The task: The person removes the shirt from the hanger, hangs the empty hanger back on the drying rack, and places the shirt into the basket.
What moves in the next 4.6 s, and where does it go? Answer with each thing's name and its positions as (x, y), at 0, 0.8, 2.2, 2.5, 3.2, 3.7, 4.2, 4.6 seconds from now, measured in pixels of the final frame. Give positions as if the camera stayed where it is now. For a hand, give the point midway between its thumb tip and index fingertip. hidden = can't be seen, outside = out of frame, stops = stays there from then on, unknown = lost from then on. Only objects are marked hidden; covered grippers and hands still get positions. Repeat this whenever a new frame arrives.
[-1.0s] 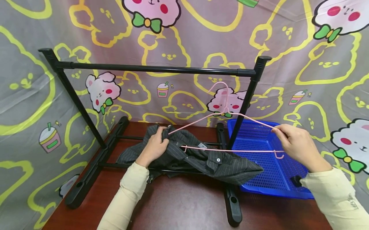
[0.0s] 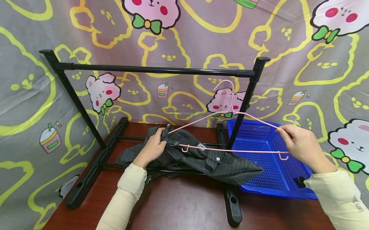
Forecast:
pink wire hanger: (229, 131) (231, 125) (226, 126) (223, 126) (215, 125) (208, 122) (204, 121) (201, 119)
left hand: (165, 133) (167, 144) (173, 117) (178, 112) (182, 118) (176, 112) (173, 108) (170, 105)
right hand: (279, 131) (280, 132) (273, 133) (270, 133) (263, 133) (257, 131) (253, 132) (249, 131)

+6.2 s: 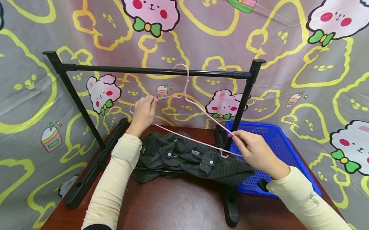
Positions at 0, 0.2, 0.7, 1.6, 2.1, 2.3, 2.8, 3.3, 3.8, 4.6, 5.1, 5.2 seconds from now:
pink wire hanger: (183, 117) (182, 117) (174, 118) (169, 118) (168, 118) (168, 117) (170, 115) (171, 118) stops
left hand: (157, 101) (157, 101) (151, 99) (150, 96) (149, 95) (149, 94) (149, 102) (150, 125) (156, 139) (174, 153) (175, 149) (175, 149)
right hand: (231, 138) (230, 139) (217, 144) (204, 151) (201, 153) (202, 153) (204, 154) (215, 165) (229, 167) (230, 169) stops

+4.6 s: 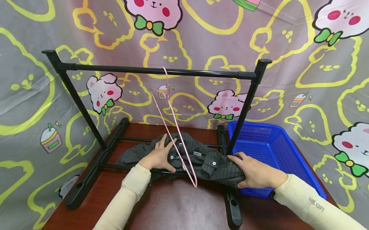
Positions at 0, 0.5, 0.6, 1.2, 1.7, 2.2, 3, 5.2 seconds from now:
dark gray pinstriped shirt: (188, 160) (187, 160) (187, 160) (187, 158) (190, 157) (194, 154) (198, 156) (211, 163)
left hand: (176, 154) (177, 149) (176, 149) (174, 156) (171, 155) (175, 155) (182, 162) (201, 156)
right hand: (233, 171) (232, 172) (232, 172) (238, 159) (239, 147) (248, 140) (246, 140) unknown

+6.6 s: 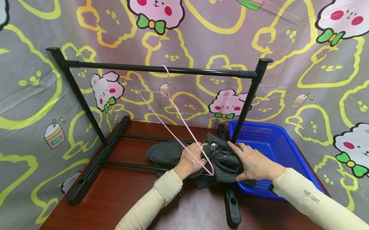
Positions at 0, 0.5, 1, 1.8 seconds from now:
dark gray pinstriped shirt: (211, 162) (213, 163) (216, 164) (219, 163)
left hand: (207, 152) (213, 159) (217, 160) (219, 161)

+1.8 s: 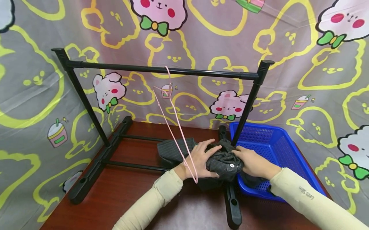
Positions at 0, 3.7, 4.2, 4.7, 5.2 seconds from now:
dark gray pinstriped shirt: (220, 164) (246, 163) (246, 162) (241, 162) (239, 163)
left hand: (220, 162) (211, 159) (211, 154) (212, 151) (216, 152)
right hand: (232, 160) (262, 152) (273, 144) (249, 155) (244, 163)

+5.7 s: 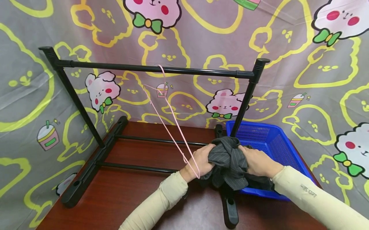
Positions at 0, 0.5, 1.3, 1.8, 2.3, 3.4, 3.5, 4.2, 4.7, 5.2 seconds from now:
dark gray pinstriped shirt: (232, 163) (234, 162) (241, 163) (241, 158) (245, 159) (242, 163) (242, 162) (244, 166) (244, 165) (254, 159)
left hand: (217, 155) (214, 160) (216, 168) (212, 155) (219, 154) (219, 152) (220, 154) (224, 162) (223, 165) (218, 159)
right hand: (240, 159) (241, 153) (242, 153) (252, 148) (257, 149) (236, 160) (233, 160) (233, 161) (245, 157) (269, 146)

